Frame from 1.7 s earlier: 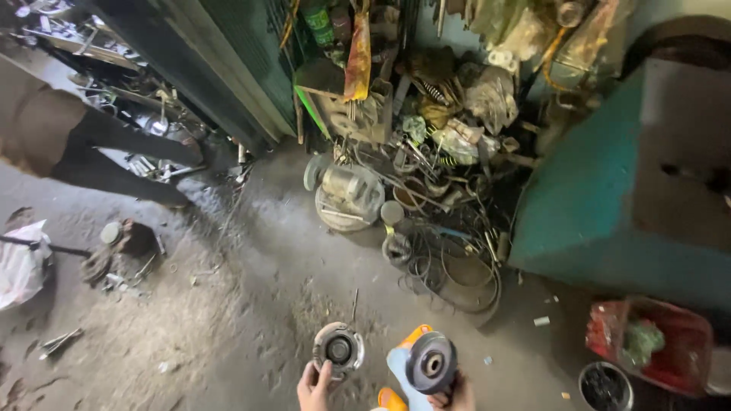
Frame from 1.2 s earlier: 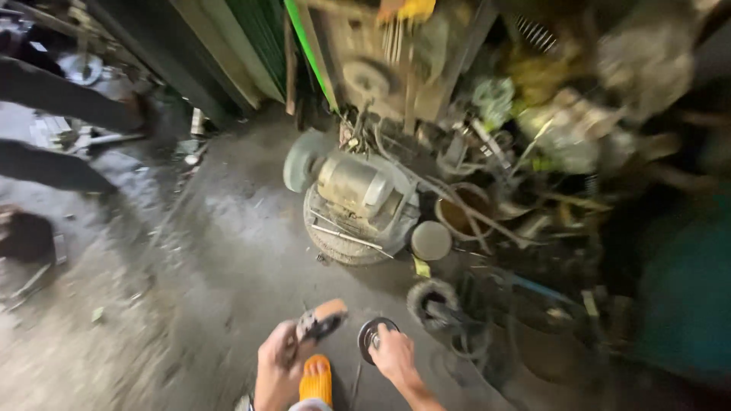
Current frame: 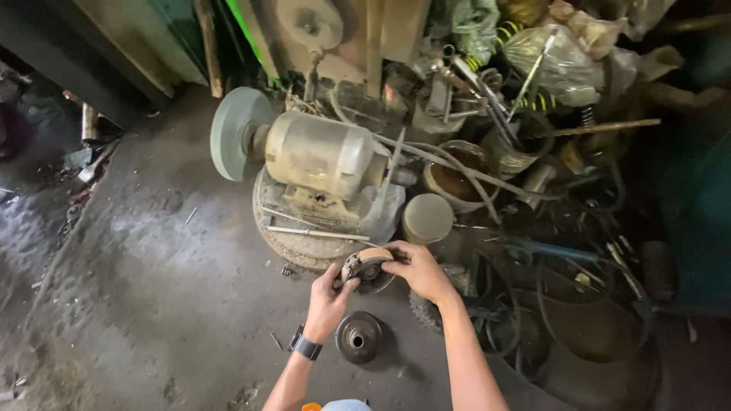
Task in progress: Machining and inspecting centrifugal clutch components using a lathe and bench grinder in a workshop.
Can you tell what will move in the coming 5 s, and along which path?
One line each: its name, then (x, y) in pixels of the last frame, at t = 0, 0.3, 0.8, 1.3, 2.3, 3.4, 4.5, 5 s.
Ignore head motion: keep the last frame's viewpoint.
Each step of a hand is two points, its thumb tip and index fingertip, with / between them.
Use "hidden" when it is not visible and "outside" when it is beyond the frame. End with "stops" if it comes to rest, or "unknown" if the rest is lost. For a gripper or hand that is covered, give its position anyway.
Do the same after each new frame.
clutch shoe assembly: (369, 268) (380, 259) (384, 249) (379, 245) (374, 243) (379, 245) (383, 261) (381, 245)
left hand: (356, 280)/(348, 267) (367, 268)/(355, 266) (366, 251)/(367, 244) (360, 245)/(363, 242) (355, 243)/(359, 239) (362, 250)/(365, 245) (370, 251)/(354, 227) (365, 247)/(366, 238)
right hand: (384, 267)/(381, 252) (394, 257)/(393, 244) (400, 239)/(399, 233) (395, 233)/(394, 229) (391, 231)/(390, 226) (395, 238)/(392, 235) (391, 259)/(389, 246) (397, 238)/(394, 233)

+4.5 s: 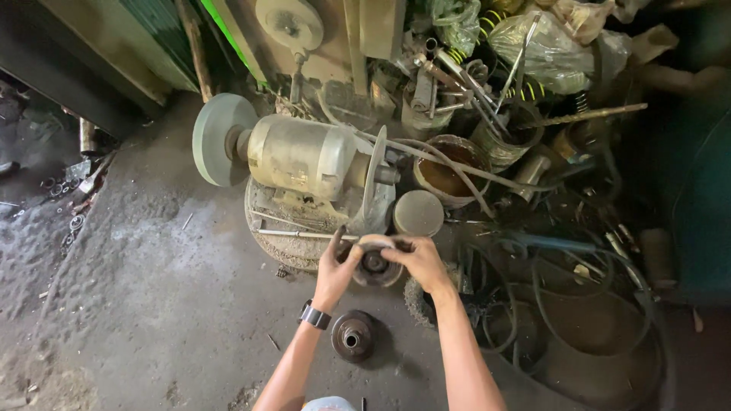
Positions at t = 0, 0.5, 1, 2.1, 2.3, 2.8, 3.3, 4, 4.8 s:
clutch shoe assembly: (375, 260) (373, 244) (369, 241) (442, 250) (451, 240) (692, 243) hidden hidden hidden
dark clutch drum: (354, 335) (354, 335) (354, 335) (354, 335) (374, 342) (339, 335) outside hidden hidden
left hand: (362, 251)/(344, 227) (357, 247)/(359, 237) (353, 243)/(356, 234) (308, 221)/(306, 218) (361, 323)/(354, 304) (331, 351)/(319, 349) unknown
right hand: (382, 258)/(380, 245) (388, 236)/(386, 231) (382, 233)/(381, 228) (491, 238)/(442, 215) (501, 236)/(458, 209) outside/(727, 187) unknown

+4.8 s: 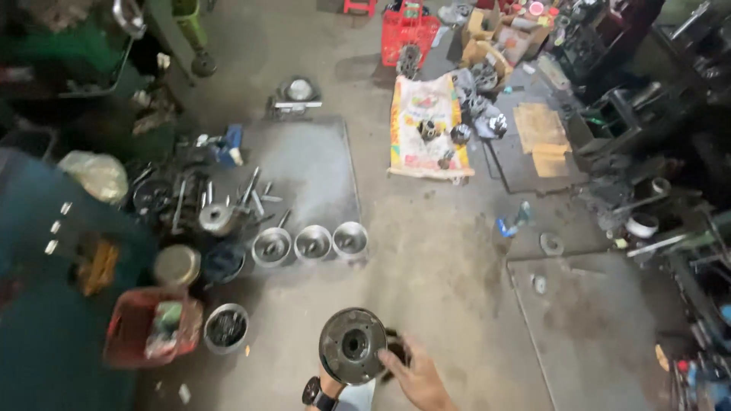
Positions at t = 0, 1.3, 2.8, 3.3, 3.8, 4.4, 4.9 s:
clutch shoe assembly: (353, 345) (390, 1) (391, 70) (390, 35) hidden hidden hidden
dark clutch drum: (353, 345) outside (391, 69) (390, 35) hidden hidden hidden
left hand: (362, 355)/(355, 337) outside unknown
right hand: (384, 357)/(387, 336) outside (393, 69)/(394, 71) (387, 34)/(388, 38) outside outside outside

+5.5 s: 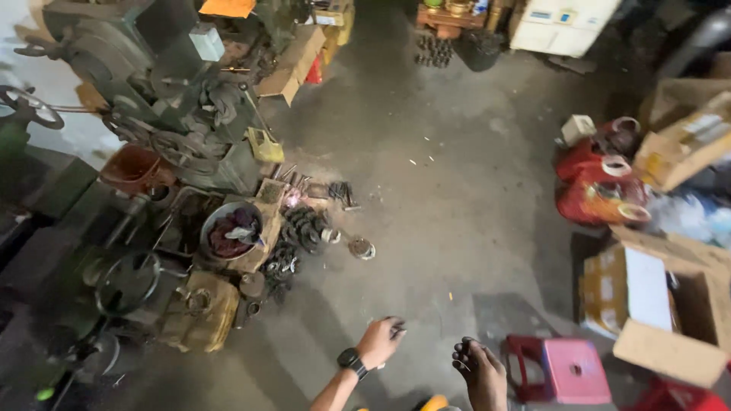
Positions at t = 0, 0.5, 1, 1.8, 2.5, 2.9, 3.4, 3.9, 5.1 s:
clutch shoe assembly: (363, 252) (363, 252) (363, 252) (363, 252) (365, 266) (369, 218) (380, 125) (340, 26) outside
dark clutch drum: (361, 245) (361, 245) (361, 245) (361, 245) (342, 239) (346, 191) (351, 114) (358, 17) outside
left hand: (400, 331)/(401, 323) (447, 197)/(443, 195) (417, 137)/(415, 140) (385, 257)/(381, 263) (373, 261)/(360, 272) (367, 213)/(360, 226) (379, 120)/(367, 131) (346, 26)/(332, 34) outside/(282, 5)
right hand: (474, 344)/(465, 340) (481, 190)/(475, 194) (433, 132)/(431, 141) (372, 238)/(360, 233) (339, 235)/(336, 229) unknown

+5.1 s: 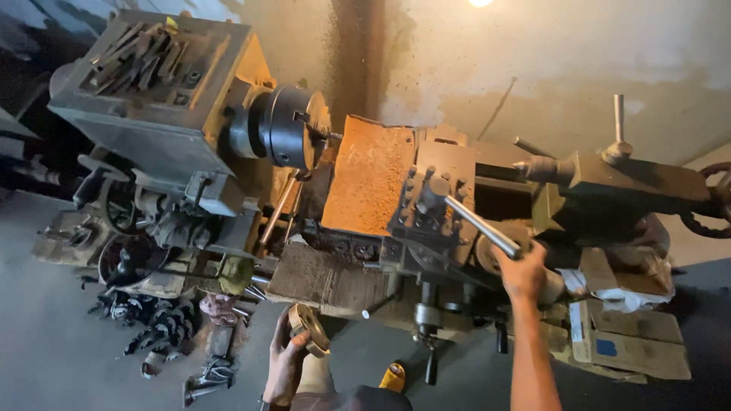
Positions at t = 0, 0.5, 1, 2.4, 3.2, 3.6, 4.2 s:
clutch shoe assembly: (308, 330) (297, 249) (334, 197) (355, 144) (337, 134) stops
left hand: (305, 333)/(297, 304) (298, 260)/(288, 207) (299, 118)/(291, 87) (286, 95)/(281, 84) (289, 94)/(286, 86) (289, 96)/(286, 86) (310, 116)/(307, 107)
right hand: (499, 253)/(527, 250) (326, 267)/(330, 254) (345, 215)/(340, 205) (343, 159)/(369, 139) (329, 152)/(350, 127) (333, 155)/(352, 131) (243, 82)/(245, 62)

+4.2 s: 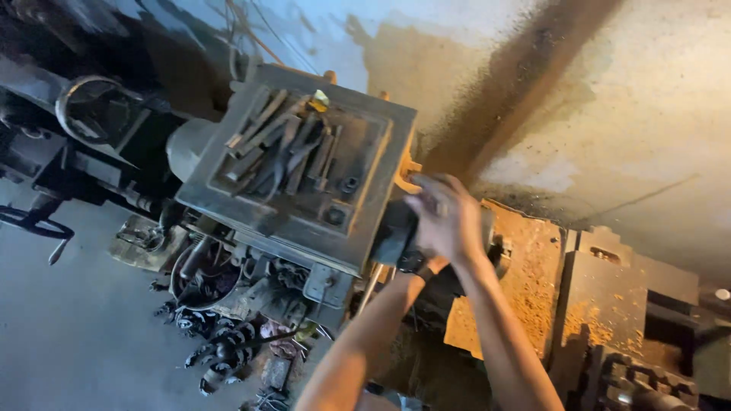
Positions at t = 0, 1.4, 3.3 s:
right hand: (415, 201)/(421, 176) (492, 261)/(489, 258) (500, 236)/(492, 234)

